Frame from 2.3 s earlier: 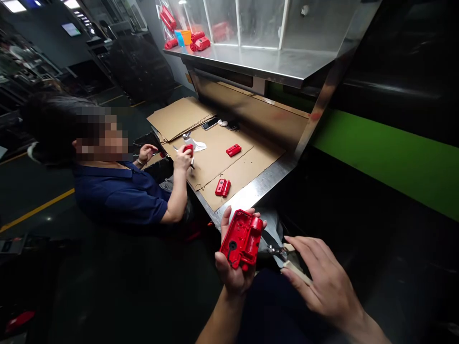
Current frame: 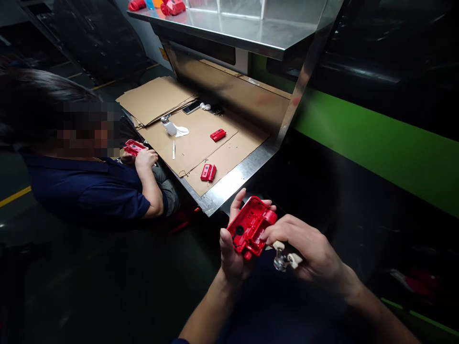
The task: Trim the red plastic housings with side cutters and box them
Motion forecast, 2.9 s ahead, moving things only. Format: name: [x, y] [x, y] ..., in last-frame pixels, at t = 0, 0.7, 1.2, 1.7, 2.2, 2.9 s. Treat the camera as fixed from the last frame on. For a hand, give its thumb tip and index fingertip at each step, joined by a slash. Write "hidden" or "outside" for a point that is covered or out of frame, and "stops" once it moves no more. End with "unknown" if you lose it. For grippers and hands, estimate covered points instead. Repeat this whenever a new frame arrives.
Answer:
red plastic housing: [251, 227] [248, 222] [242, 222] [241, 247] [244, 250] [244, 246]
side cutters with cream handles: [285, 257] [327, 222] [346, 206] [298, 233] [283, 245] [276, 241]
left hand: [220, 227]/[241, 193] [217, 205]/[247, 194] [201, 215]/[245, 194] [241, 259]/[230, 206] [249, 286]/[223, 213] [268, 329]/[223, 213]

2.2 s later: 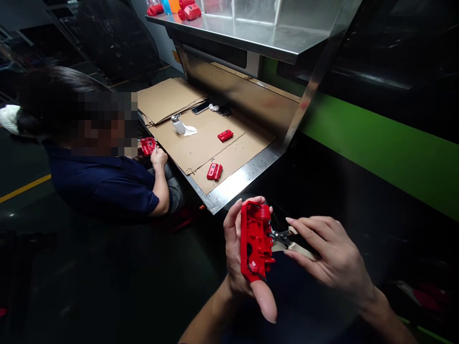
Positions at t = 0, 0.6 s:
left hand: [261, 274]/[235, 206] [278, 315]/[235, 206]

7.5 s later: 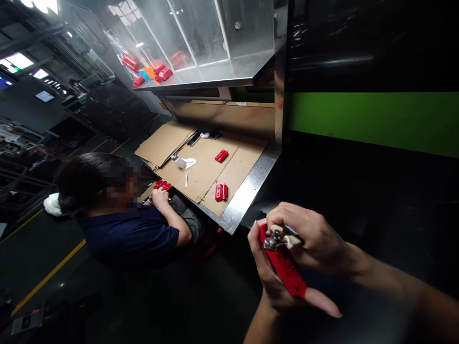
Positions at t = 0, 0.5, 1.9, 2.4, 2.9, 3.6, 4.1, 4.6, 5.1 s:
red plastic housing: [283, 262] [300, 236] [276, 208] [203, 171] stops
red plastic housing: [222, 192] [222, 192] [222, 192] [222, 192] [224, 182] [344, 245] [368, 259] [366, 255] [361, 272]
side cutters with cream handles: [279, 239] [305, 203] hidden hidden hidden [361, 247] [376, 257] [407, 229] [394, 210]
left hand: [333, 319]/[256, 226] [334, 252]/[272, 206] [277, 220]/[280, 183] [220, 176]/[215, 168] [232, 188]/[228, 172] [378, 303]/[324, 210] [415, 324]/[343, 218] [407, 332]/[338, 214] [357, 341]/[324, 220]
right hand: [277, 234]/[272, 234] [294, 216]/[299, 219] unknown

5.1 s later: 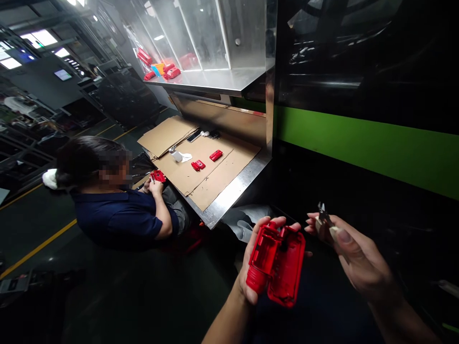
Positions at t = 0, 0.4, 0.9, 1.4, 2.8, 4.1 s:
red plastic housing: [277, 264] [277, 271] [273, 252] [272, 252] [279, 246] [251, 232]
side cutters with cream handles: [324, 222] [325, 234] [292, 267] [284, 269] [307, 275] [352, 206]
left hand: [247, 305]/[264, 220] [240, 301]/[263, 226] [234, 234]/[275, 212] [241, 229]/[284, 212] [245, 233]/[279, 209] [214, 240]/[242, 207]
right hand: [337, 233]/[313, 215] [333, 245]/[314, 225] [307, 273]/[298, 240] [292, 271]/[279, 248] [304, 292]/[309, 253] [350, 213]/[335, 204]

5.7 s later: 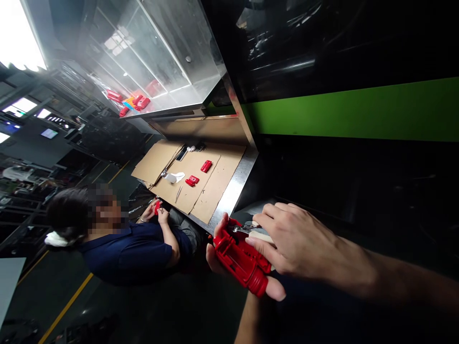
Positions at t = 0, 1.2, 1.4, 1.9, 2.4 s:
red plastic housing: [242, 256] [262, 251] [230, 241] [242, 241] [195, 227]
side cutters with cream handles: [252, 232] [272, 223] [312, 216] [355, 194] [284, 182]
left hand: [274, 301]/[216, 248] [252, 265]/[231, 225] [201, 254]/[216, 219] [208, 242]/[233, 211] [173, 229]/[195, 202]
right hand: [250, 237]/[262, 235] [269, 229]/[267, 230] [296, 211]/[295, 214] [344, 202]/[352, 199] [281, 188]/[287, 183]

